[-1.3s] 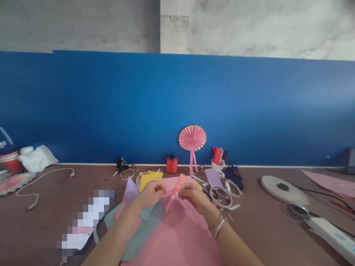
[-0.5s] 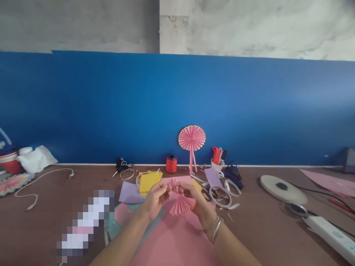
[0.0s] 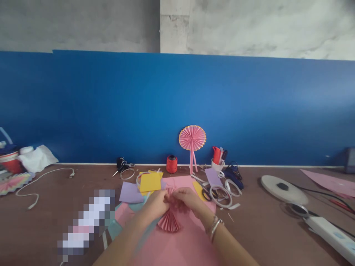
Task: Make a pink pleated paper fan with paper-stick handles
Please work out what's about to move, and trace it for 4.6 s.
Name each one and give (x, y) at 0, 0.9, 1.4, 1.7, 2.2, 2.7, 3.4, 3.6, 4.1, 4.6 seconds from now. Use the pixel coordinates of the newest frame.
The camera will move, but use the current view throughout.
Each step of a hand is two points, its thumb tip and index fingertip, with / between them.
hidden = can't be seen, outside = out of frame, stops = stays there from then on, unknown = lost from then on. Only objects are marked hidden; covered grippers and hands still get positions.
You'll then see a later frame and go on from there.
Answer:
pink pleated paper bundle with yellow edge: (170, 209) (171, 207) (176, 209) (173, 207) (173, 206) (173, 207) (174, 206) (173, 205) (181, 212) (174, 213)
left hand: (166, 205)/(169, 204) (175, 194)/(167, 200) (179, 200)/(176, 203) (177, 199)/(171, 201) (172, 198)/(173, 198) (173, 201)/(178, 203) (165, 201)/(167, 203) (160, 205)/(164, 205) (176, 207)/(175, 205) (179, 204)/(175, 202)
right hand: (172, 195)/(173, 200) (173, 192)/(179, 199) (174, 190)/(178, 197) (175, 191)/(176, 196) (176, 194)/(175, 197) (176, 192)/(174, 197) (180, 192)/(178, 200) unknown

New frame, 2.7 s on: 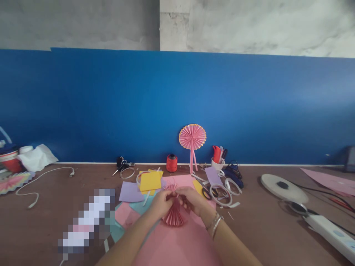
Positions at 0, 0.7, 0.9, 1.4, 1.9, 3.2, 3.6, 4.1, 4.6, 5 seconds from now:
pink pleated paper bundle with yellow edge: (174, 205) (174, 204) (173, 204) (181, 211) (174, 211) (175, 211) (173, 207) (173, 207) (170, 207) (170, 207)
black-handled scissors: (206, 192) (206, 192) (206, 192) (206, 192) (204, 188) (211, 198) (199, 201) (195, 201) (192, 202) (186, 202)
left hand: (173, 199)/(178, 202) (165, 200)/(167, 201) (160, 204)/(164, 204) (176, 205)/(175, 204) (179, 202)/(175, 201) (172, 205)/(180, 196) (171, 197)/(176, 193) (169, 201)/(170, 202) (171, 196)/(171, 203) (171, 194)/(171, 201)

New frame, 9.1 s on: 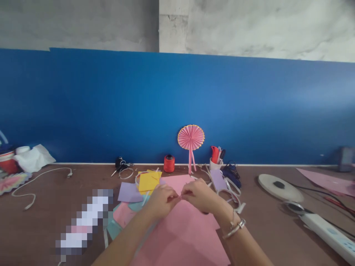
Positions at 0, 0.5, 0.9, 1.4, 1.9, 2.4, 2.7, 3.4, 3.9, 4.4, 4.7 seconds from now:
pink pleated paper bundle with yellow edge: (180, 197) (181, 189) (181, 189) (191, 172) (182, 180) (184, 179) (181, 190) (175, 193) (175, 193) (178, 192) (174, 193)
left hand: (181, 198)/(179, 203) (151, 177)/(154, 169) (172, 189)/(176, 176) (149, 180)/(153, 171) (166, 183)/(168, 178) (150, 180)/(154, 163) (176, 191)/(180, 191) (179, 185)/(178, 196) (175, 183)/(178, 191) (176, 186)/(182, 193) (177, 188)/(179, 189)
right hand: (185, 195)/(183, 200) (191, 189)/(190, 192) (187, 189)/(186, 190) (199, 174)/(201, 178) (193, 180)/(195, 184) (194, 180)/(193, 180) (185, 181)/(183, 184) (176, 182)/(179, 190) (177, 181)/(177, 191) (180, 180)/(181, 189) (177, 181)/(174, 185)

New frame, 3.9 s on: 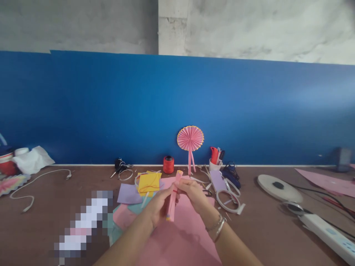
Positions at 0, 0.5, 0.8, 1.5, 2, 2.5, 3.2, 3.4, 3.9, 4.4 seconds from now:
pink pleated paper bundle with yellow edge: (174, 194) (178, 193) (174, 194) (171, 194) (172, 196) (172, 196) (165, 184) (165, 184) (165, 184) (168, 189)
left hand: (174, 184)/(177, 192) (175, 187)/(181, 195) (176, 189)/(179, 190) (173, 189)/(176, 187) (176, 193)/(177, 191) (176, 194)/(177, 191) (166, 182)/(167, 179) (165, 182)/(164, 177) (165, 181)/(163, 177) (166, 179)/(166, 182)
right hand: (176, 182)/(177, 192) (179, 181)/(180, 190) (177, 182)/(174, 187) (183, 192)/(178, 183) (181, 177)/(181, 183) (184, 181)/(184, 184) (180, 188)/(181, 189) (179, 188)/(181, 190) (179, 187)/(177, 184) (179, 182)/(178, 184)

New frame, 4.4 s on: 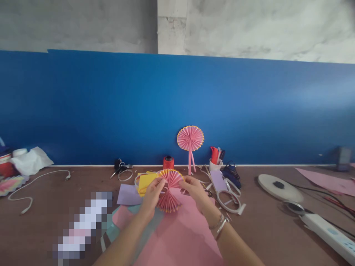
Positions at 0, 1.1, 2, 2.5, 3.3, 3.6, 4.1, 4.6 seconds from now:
pink pleated paper bundle with yellow edge: (169, 189) (175, 174) (157, 180) (172, 197) (166, 184) (166, 184) (168, 189) (167, 187)
left hand: (166, 180)/(167, 183) (156, 176)/(161, 174) (161, 176)/(164, 174) (176, 195)/(177, 195) (168, 182)/(167, 185) (169, 183)/(171, 181) (170, 186)/(173, 185) (174, 190)/(172, 193)
right hand: (179, 182)/(179, 184) (187, 177)/(189, 179) (173, 196)/(170, 191) (184, 176)/(183, 173) (184, 181)/(180, 179) (176, 183)/(177, 178) (174, 189)/(175, 192) (176, 195)/(176, 203)

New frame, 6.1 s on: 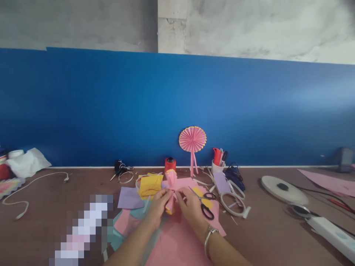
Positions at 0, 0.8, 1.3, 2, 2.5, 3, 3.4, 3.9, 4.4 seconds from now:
left hand: (174, 192)/(174, 196) (176, 194)/(174, 203) (174, 196)/(175, 205) (172, 196)/(175, 203) (175, 192)/(174, 204) (174, 191)/(173, 200) (175, 194)/(176, 196) (174, 195)/(171, 203) (176, 194)/(171, 204)

